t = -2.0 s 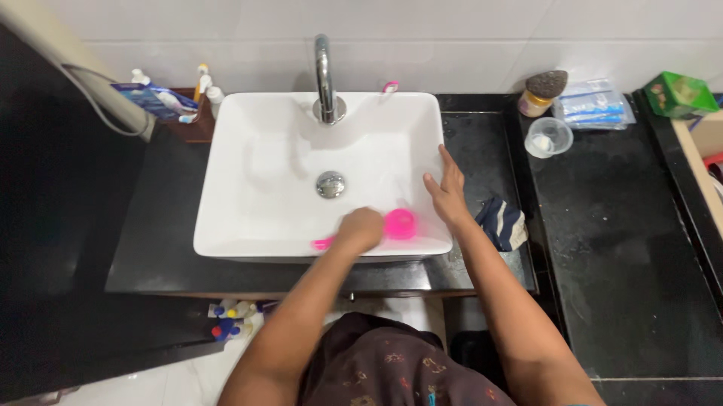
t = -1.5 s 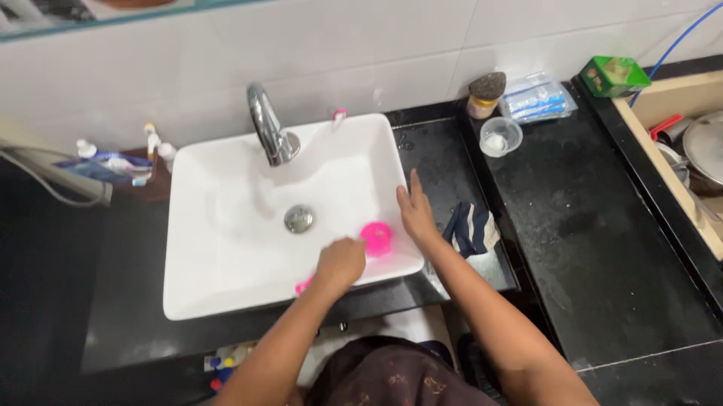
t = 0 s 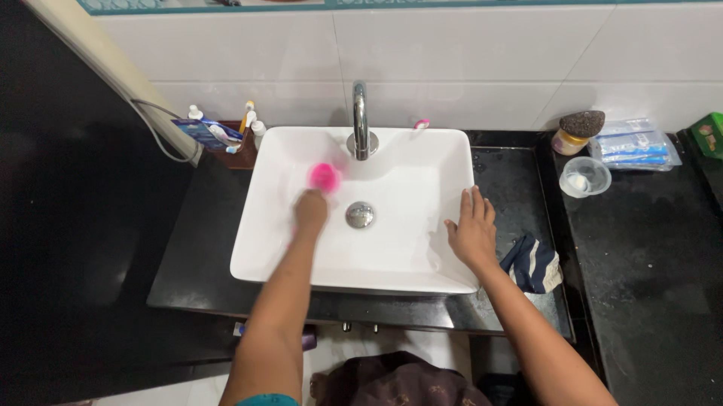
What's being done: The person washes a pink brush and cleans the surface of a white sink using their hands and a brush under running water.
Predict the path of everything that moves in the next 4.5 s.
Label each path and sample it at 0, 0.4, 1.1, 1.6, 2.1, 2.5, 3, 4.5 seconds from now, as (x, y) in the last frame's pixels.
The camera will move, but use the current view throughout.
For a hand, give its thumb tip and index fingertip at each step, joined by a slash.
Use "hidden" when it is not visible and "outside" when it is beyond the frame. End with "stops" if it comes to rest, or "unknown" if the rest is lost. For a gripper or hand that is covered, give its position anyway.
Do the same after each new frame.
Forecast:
pink scrub brush: (321, 185) (324, 176) (329, 144) (287, 161) (307, 176) (347, 196) (426, 181) (370, 230)
left hand: (319, 192)/(315, 191) (320, 184)/(315, 178) (322, 165)/(326, 142) (286, 174)/(285, 161) (308, 187)/(308, 187) (348, 209)/(352, 193) (421, 187)/(420, 185) (361, 229)/(365, 226)
right hand: (447, 224)/(467, 194) (448, 227)/(468, 195) (456, 231)/(465, 196) (459, 229)/(462, 196) (460, 228)/(464, 197) (457, 225)/(465, 198) (458, 221)/(466, 194) (378, 193)/(384, 165)

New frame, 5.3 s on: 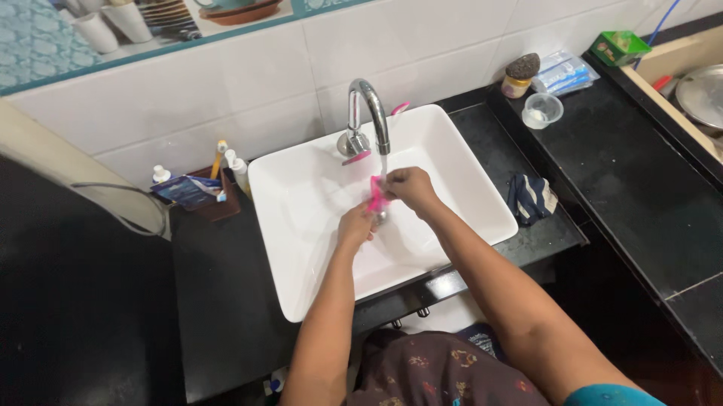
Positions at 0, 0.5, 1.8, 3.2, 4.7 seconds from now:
pink scrub brush: (375, 201) (372, 198) (371, 199) (340, 186) (364, 190)
left hand: (373, 213)/(372, 203) (360, 213)/(364, 202) (359, 211)/(367, 201) (331, 220)/(333, 203) (361, 212)/(366, 199)
right hand: (387, 185)/(385, 183) (383, 177)/(378, 169) (389, 177)/(383, 178) (434, 200)/(417, 193) (383, 166)/(372, 166)

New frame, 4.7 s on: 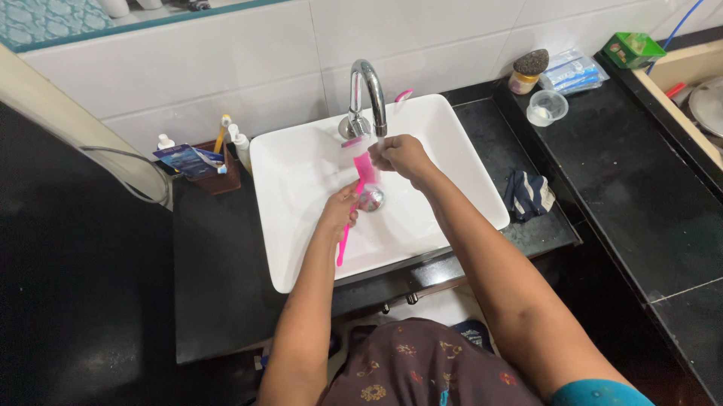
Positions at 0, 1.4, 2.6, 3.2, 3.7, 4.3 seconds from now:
pink scrub brush: (364, 175) (332, 172) (317, 138) (331, 175) (417, 168) (488, 89)
left hand: (359, 196)/(365, 184) (327, 204)/(325, 181) (314, 184)/(307, 155) (329, 190)/(325, 177) (401, 192)/(402, 177) (414, 210)/(409, 180)
right hand: (382, 150)/(372, 150) (384, 157)/(369, 151) (392, 202)/(379, 202) (382, 209)/(374, 206) (426, 180)/(410, 182) (500, 66)/(502, 67)

